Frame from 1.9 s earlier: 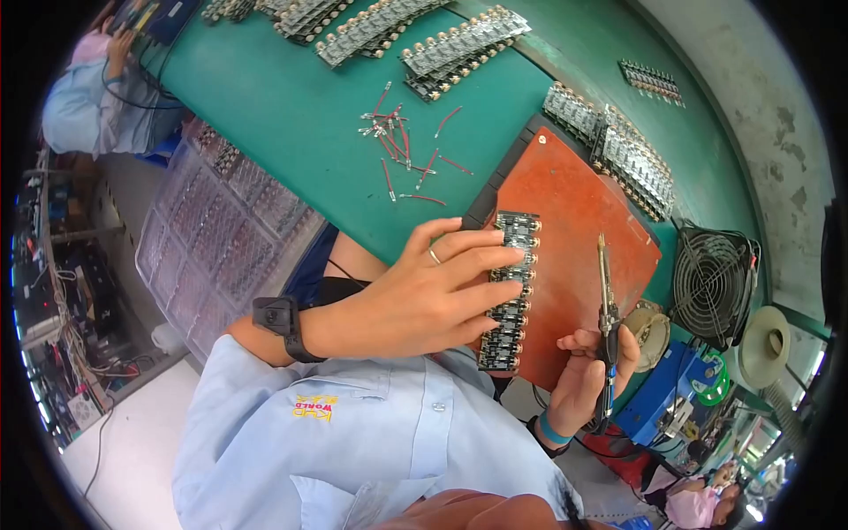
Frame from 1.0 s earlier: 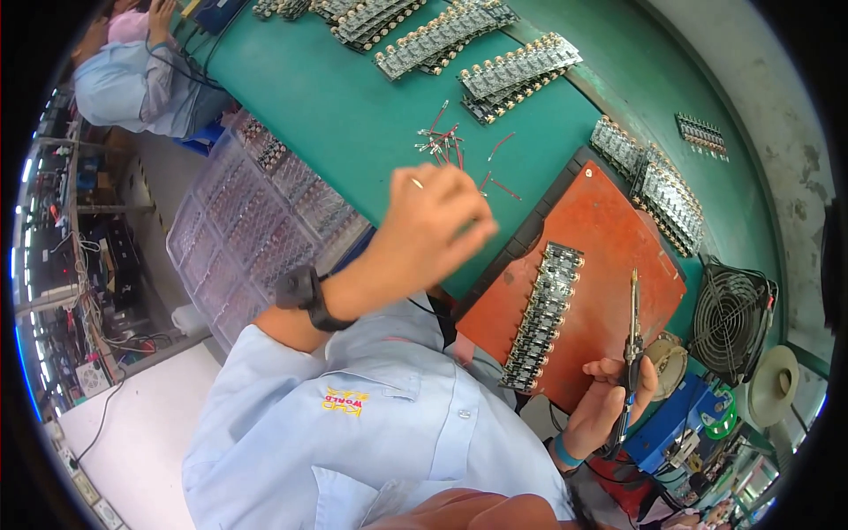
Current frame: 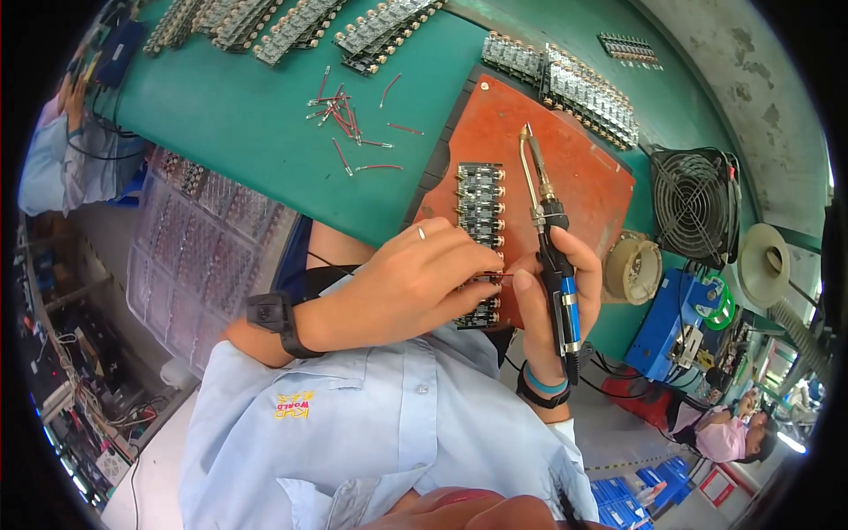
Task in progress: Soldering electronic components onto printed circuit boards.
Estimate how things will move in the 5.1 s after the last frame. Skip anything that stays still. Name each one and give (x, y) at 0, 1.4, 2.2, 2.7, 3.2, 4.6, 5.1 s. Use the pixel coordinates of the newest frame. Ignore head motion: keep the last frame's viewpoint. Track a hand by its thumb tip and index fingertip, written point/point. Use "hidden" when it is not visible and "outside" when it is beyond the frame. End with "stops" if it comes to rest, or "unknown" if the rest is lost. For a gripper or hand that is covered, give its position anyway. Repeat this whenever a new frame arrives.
black and blue soldering iron: (554, 245) (573, 263) (559, 248) (558, 259) (593, 259) (551, 277) (571, 276)
long black circuit board strip: (480, 244) (499, 214) (482, 253) stops
small red-wired LED: (498, 274) hidden (501, 302) (499, 265) hidden hidden hidden
left hand: (483, 282)/(493, 268) (477, 243)/(487, 227) (483, 302)/(486, 295) (474, 269)/(478, 260) (454, 205)/(452, 195) (457, 191)/(457, 186) (456, 184)/(461, 176)
right hand: (518, 272)/(551, 229) (551, 279)/(575, 237) (531, 265)/(556, 223) (528, 294)/(559, 246) (571, 302)/(603, 249) (533, 322)/(569, 270) (556, 322)/(593, 274)

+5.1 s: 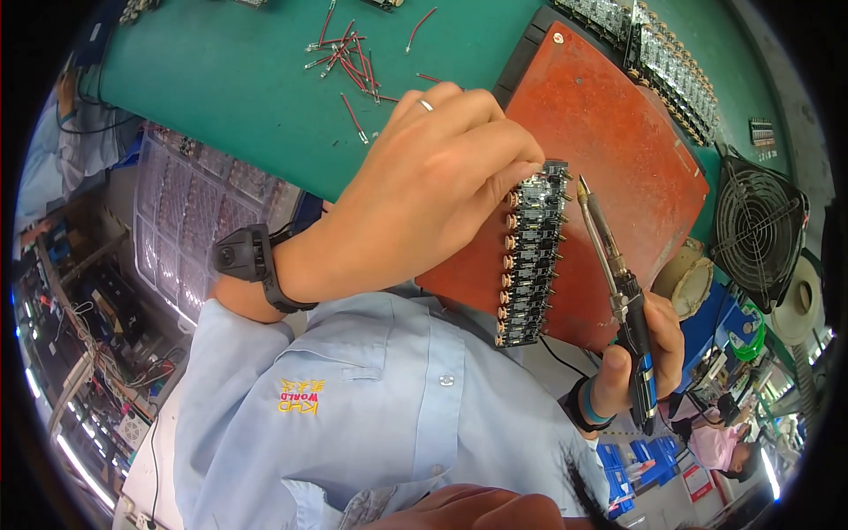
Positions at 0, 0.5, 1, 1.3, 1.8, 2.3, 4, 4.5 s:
black and blue soldering iron: (628, 302) (608, 301) (601, 296) (597, 295) (619, 302) (600, 293) (652, 294) (620, 291)
small red-wired LED: hidden (535, 173) (532, 173) (532, 175) (533, 173) (532, 173) (505, 170) (505, 170)
small red-wired LED: (383, 133) (383, 133) (383, 133) (383, 133) (383, 133) (383, 133) (404, 138) (578, 334)
left hand: (510, 167)/(519, 159) (513, 169)/(534, 140) (514, 170)/(542, 143) (513, 170)/(543, 142) (515, 168)/(544, 140) (513, 167)/(542, 139) (406, 140)/(396, 135) (528, 300)/(545, 302)
right hand: (601, 356)/(651, 303) (584, 358)/(636, 304) (571, 341)/(623, 295) (567, 341)/(621, 298) (586, 354)/(643, 305) (571, 343)/(624, 297) (640, 334)/(668, 281) (614, 335)/(630, 266)

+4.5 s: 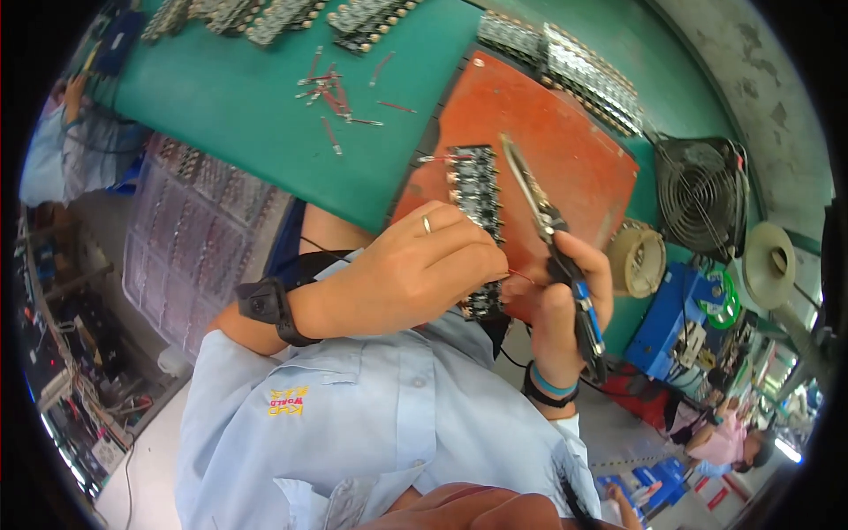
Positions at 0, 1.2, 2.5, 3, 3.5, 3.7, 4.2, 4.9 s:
black and blue soldering iron: (559, 252) (567, 252) (545, 308) (542, 304) (540, 301) (544, 297) (570, 242) (564, 241)
small red-wired LED: (518, 276) (501, 265) hidden hidden hidden hidden (523, 270) (531, 271)
left hand: (477, 271)/(488, 263) (475, 271)/(477, 260) (414, 187)/(434, 182) (417, 193)/(435, 182) (416, 193)/(435, 184) (416, 191)/(435, 184) (492, 269)/(498, 257) (496, 269)/(505, 260)
right hand: (560, 286)/(568, 234) (533, 281)/(567, 240) (524, 349)/(558, 301) (523, 347)/(557, 298) (523, 344)/(554, 294) (525, 341)/(558, 291) (536, 282)/(576, 223) (535, 281)/(566, 216)

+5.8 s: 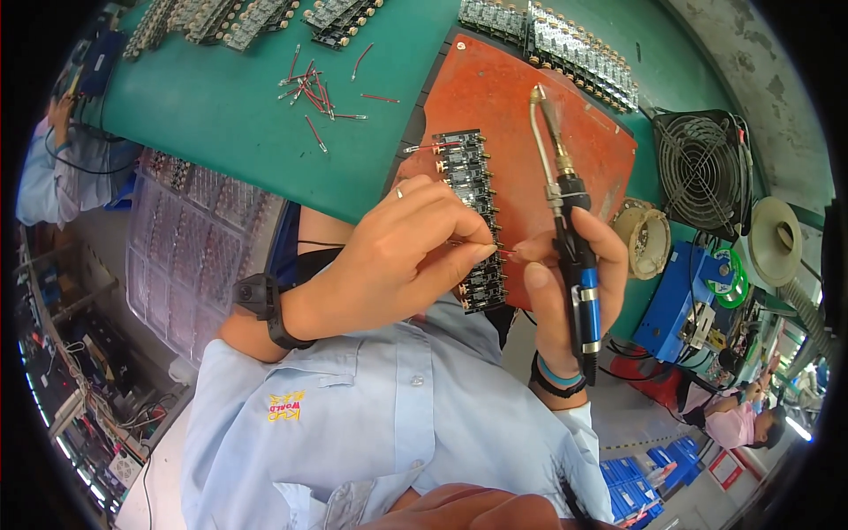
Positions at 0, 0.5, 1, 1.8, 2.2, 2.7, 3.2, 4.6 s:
black and blue soldering iron: (574, 232) (560, 228) (548, 221) (550, 222) (610, 237) (610, 245) (587, 247) (549, 257)
small red-wired LED: (506, 252) (504, 261) (499, 255) (503, 253) (437, 209) hidden hidden hidden
left hand: (477, 250)/(471, 242) (475, 263)/(474, 254) (476, 262)/(479, 248) (477, 261)/(480, 247) (423, 220)/(422, 211) (438, 168)/(442, 164) stops
right hand: (536, 267)/(581, 206) (525, 258)/(565, 209) (510, 260)/(547, 204) (516, 257)/(547, 202) (590, 268)/(616, 215) (614, 300)/(637, 244) (576, 314)/(616, 249) (537, 311)/(579, 253)

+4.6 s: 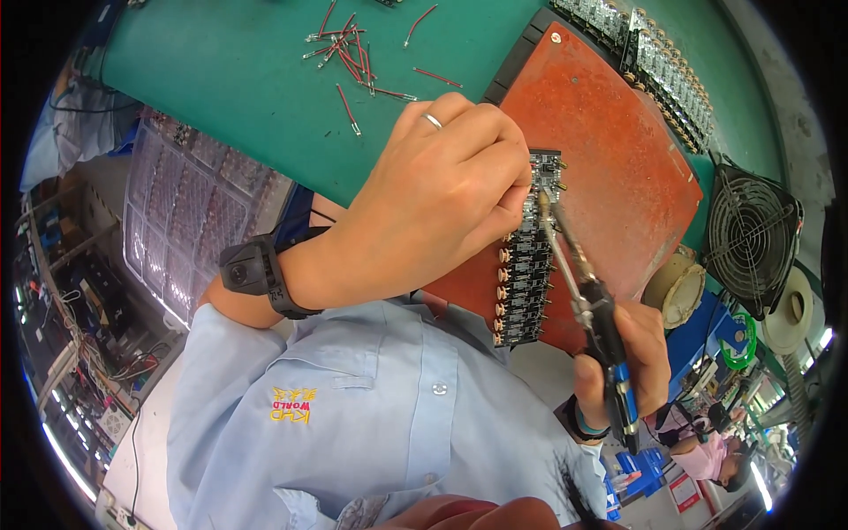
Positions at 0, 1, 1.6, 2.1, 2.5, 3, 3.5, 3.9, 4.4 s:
black and blue soldering iron: (598, 311) (643, 295) (630, 300) (614, 287) (618, 294) (609, 285) (635, 325) (593, 327) (590, 319)
small red-wired LED: (347, 109) (347, 109) (348, 138) (548, 310) (550, 308) (542, 309) hidden hidden hidden
left hand: (503, 184)/(507, 184) (325, 110)/(318, 104) (345, 164)/(331, 164) (510, 307)/(532, 301) (522, 309)/(534, 304) (512, 305)/(522, 300) (504, 205)/(503, 204) stops
right hand: (572, 365)/(629, 316) (633, 348)/(657, 291) (620, 346)/(649, 288) (585, 312)/(619, 260) (577, 312)/(621, 274) (577, 309)/(620, 267) (616, 390)/(659, 326) (566, 372)/(614, 328) (564, 362)/(610, 321)

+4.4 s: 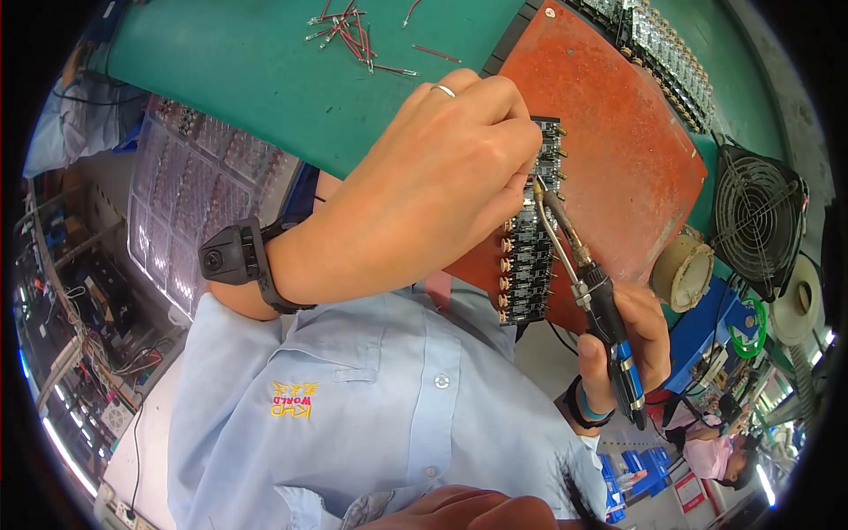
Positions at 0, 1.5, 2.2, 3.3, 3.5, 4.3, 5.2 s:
black and blue soldering iron: (598, 294) (664, 280) (666, 274) (667, 302) (664, 295) (608, 263) (617, 265)
small red-wired LED: (412, 9) (412, 9) (412, 9) (434, 19) (438, 21) (527, 274) (530, 263)
right hand: (572, 340)/(618, 296) (650, 303)/(676, 279) (653, 293)/(674, 271) (651, 331)/(680, 295) (650, 329)/(680, 289) (564, 288)/(610, 230) (566, 280)/(613, 245)

